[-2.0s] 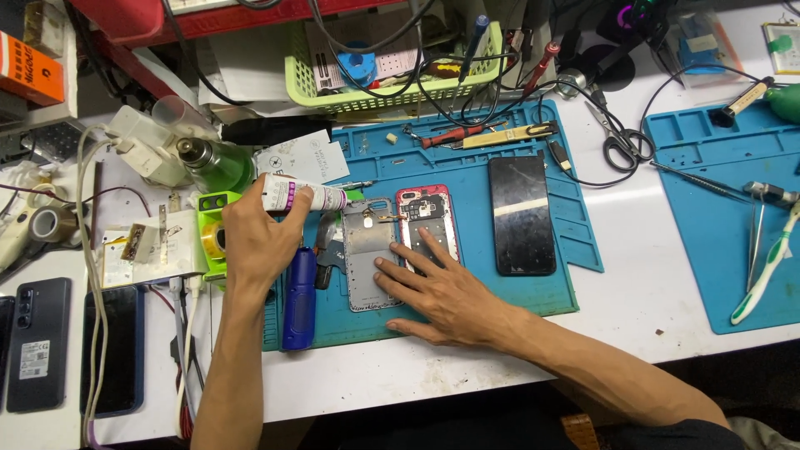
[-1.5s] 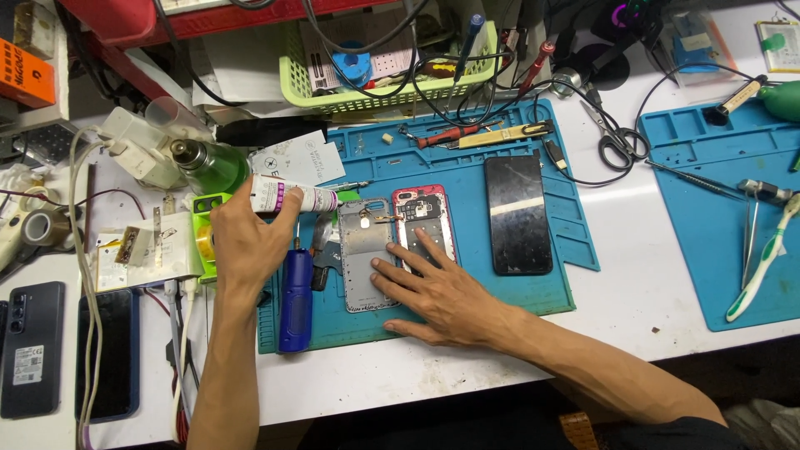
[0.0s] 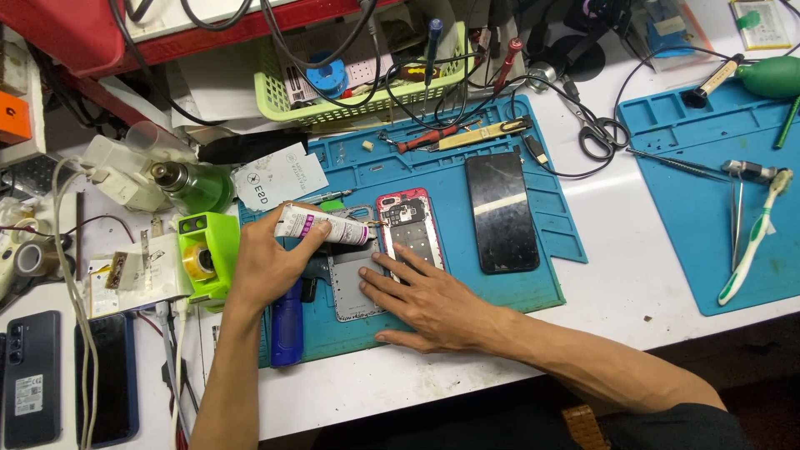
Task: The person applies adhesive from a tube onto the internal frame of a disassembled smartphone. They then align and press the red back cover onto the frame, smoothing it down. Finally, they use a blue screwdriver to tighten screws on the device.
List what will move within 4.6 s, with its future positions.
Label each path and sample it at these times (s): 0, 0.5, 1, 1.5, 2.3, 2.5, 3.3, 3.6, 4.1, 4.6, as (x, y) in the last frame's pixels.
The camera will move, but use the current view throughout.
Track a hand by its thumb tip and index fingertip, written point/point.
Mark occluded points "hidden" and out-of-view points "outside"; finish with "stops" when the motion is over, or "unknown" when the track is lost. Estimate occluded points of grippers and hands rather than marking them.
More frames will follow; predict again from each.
white and purple glue tube: (322, 226) (320, 224) (325, 229) (325, 227) (322, 218) (321, 217) (321, 214) (319, 211) (283, 204) (394, 257)
left hand: (327, 228)/(324, 218) (324, 228)/(326, 216) (325, 230)/(329, 219) (327, 230)/(332, 217) (324, 217)/(324, 207) (323, 216)/(324, 206) (325, 214)/(326, 201) (323, 212)/(322, 199) (263, 196)/(277, 190) (369, 266)/(375, 248)

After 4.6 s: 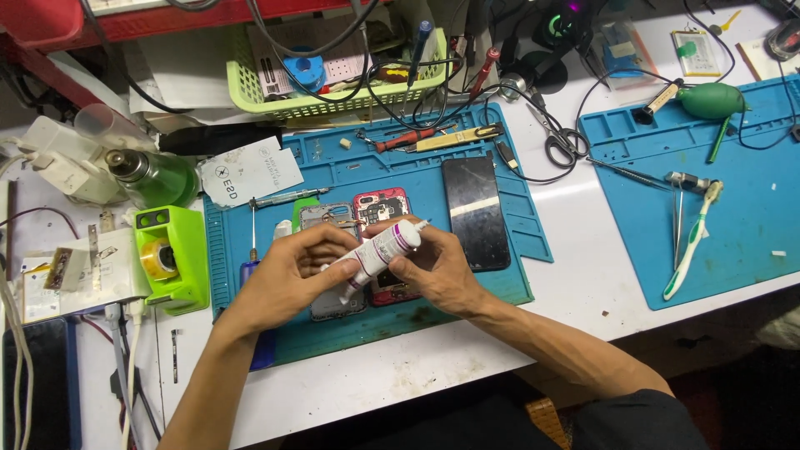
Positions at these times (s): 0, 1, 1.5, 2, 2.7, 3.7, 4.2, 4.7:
white and purple glue tube: (379, 252) (414, 238) (407, 244) stops
small black glue cap: hidden (221, 314) (249, 263) (289, 255) (357, 242) stops
left hand: (353, 262)/(358, 244) (221, 323)/(205, 309) (257, 277)/(235, 289) (357, 254)/(337, 266) (355, 251)/(327, 267) stops
right hand: (387, 260)/(373, 224) (429, 221)/(389, 233) (412, 243)/(386, 242) (403, 264)/(388, 241) (403, 262)/(388, 241) stops

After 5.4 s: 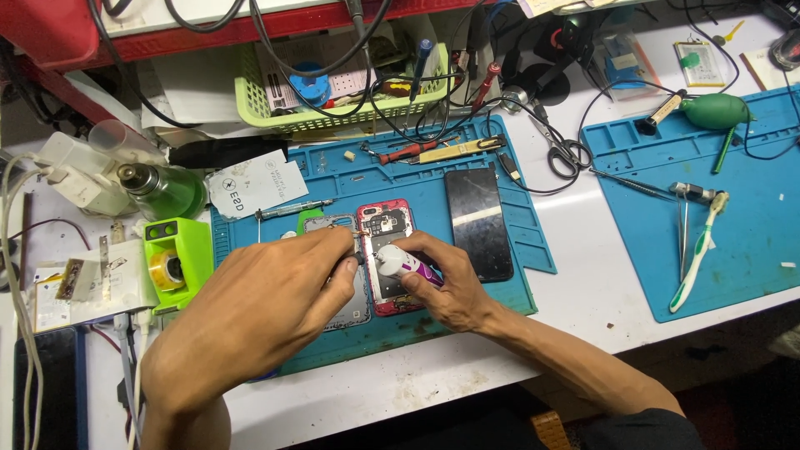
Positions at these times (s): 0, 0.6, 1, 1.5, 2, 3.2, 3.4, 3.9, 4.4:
white and purple glue tube: (408, 265) (408, 265) (406, 267) (405, 270) (407, 271) (405, 257) (412, 276) (369, 251) (187, 226)
left hand: (355, 268)/(335, 282) (355, 268)/(329, 281) (351, 267)/(327, 281) (350, 265)/(324, 284) (369, 256)/(348, 274) (392, 245)/(359, 251) (400, 263)/(374, 271) (330, 231)/(327, 247) (136, 194)/(115, 255)
right hand: (403, 276)/(389, 252) (404, 275)/(390, 251) (399, 280)/(389, 250) (389, 292)/(388, 254) (388, 291)/(393, 250) (392, 283)/(391, 248) (402, 306)/(398, 300) (416, 267)/(388, 283) (408, 241)/(403, 266)

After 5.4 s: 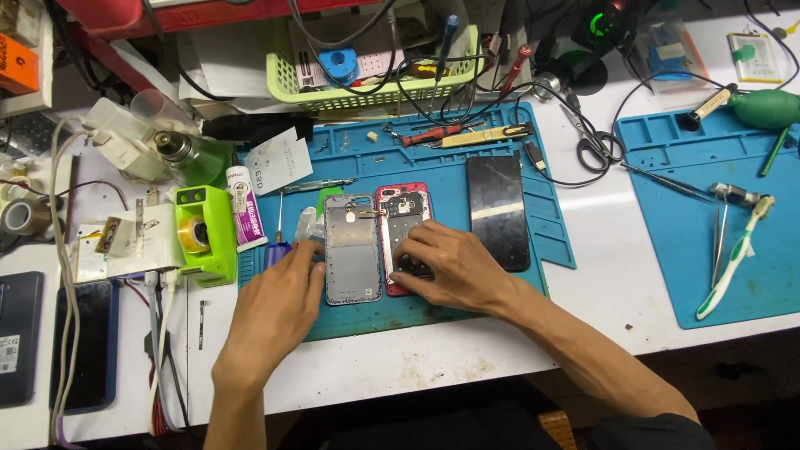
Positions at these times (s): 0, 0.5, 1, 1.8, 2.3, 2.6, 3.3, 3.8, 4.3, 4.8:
red phone back cover with grey inside: (351, 249) (355, 246) (374, 238) (413, 226) (416, 227) (415, 225) (395, 218) (392, 228) (387, 225) (402, 225)
left hand: (321, 268)/(320, 259) (337, 267)/(323, 238) (371, 255)/(361, 225) (443, 255)/(389, 207) (446, 257)/(392, 201) (444, 253)/(395, 204) (417, 245)/(370, 200) (394, 247)/(387, 214) (388, 247)/(383, 215) (428, 257)/(389, 212)
right hand: (394, 277)/(402, 260) (400, 261)/(405, 249) (419, 242)/(433, 235) (440, 223)/(453, 226) (431, 229)/(443, 221) (433, 227)/(446, 223) (438, 216)/(435, 200) (437, 209)/(414, 182) (423, 208)/(412, 181) (437, 192)/(428, 174)

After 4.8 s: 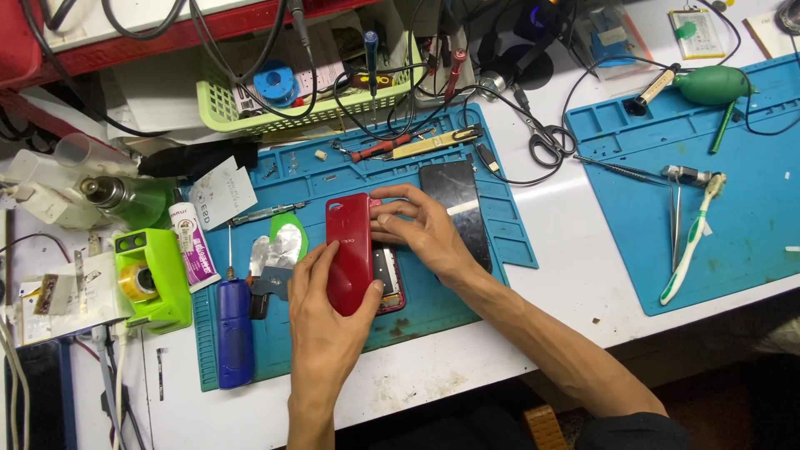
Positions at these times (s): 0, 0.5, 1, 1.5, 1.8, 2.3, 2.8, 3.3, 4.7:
red phone back cover with grey inside: (349, 252) (365, 253) stops
left hand: (379, 284)/(335, 240) (398, 282)/(350, 244) (397, 278)/(348, 239) (396, 275)/(346, 241) (397, 279)/(344, 241) (400, 282)/(347, 242) (343, 242)/(344, 244) (348, 245)/(336, 226) (367, 260)/(332, 229)
right hand: (378, 217)/(370, 197) (376, 212)/(378, 195) (368, 217)/(369, 194) (362, 219)/(361, 198) (364, 224)/(361, 194) (367, 222)/(364, 201) (376, 241)/(367, 210) (379, 270)/(369, 213) (409, 299)/(359, 222)

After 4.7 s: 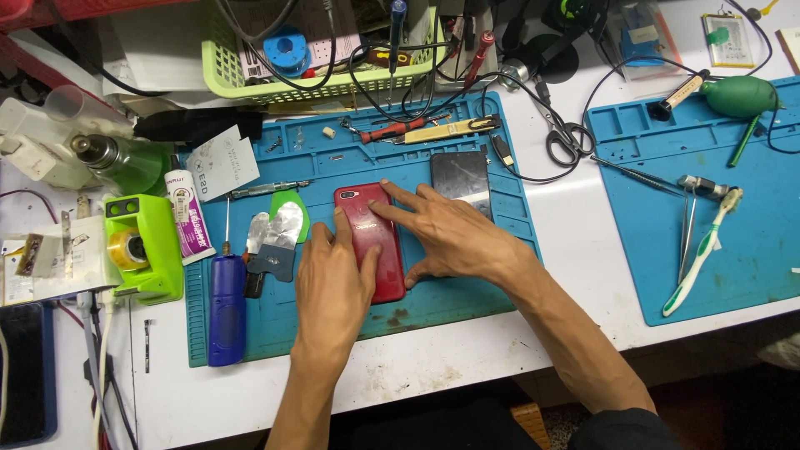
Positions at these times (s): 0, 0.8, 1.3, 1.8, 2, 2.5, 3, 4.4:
red phone back cover with grey inside: (371, 243) (369, 242) (370, 240) (369, 241) (370, 241) (373, 252) (365, 273) (368, 281)
left hand: (373, 247)/(339, 211) (360, 266)/(340, 254) (375, 252)/(353, 267) (361, 263)/(334, 239) (362, 253)/(349, 246) (362, 276)/(353, 256) (330, 245)/(338, 235) (342, 230)/(346, 235)
right hand: (414, 292)/(369, 207) (406, 311)/(364, 204) (405, 312)/(364, 203) (396, 293)/(361, 200) (400, 294)/(364, 191) (388, 213)/(381, 204) (380, 235)/(369, 226) (378, 222)/(364, 237)

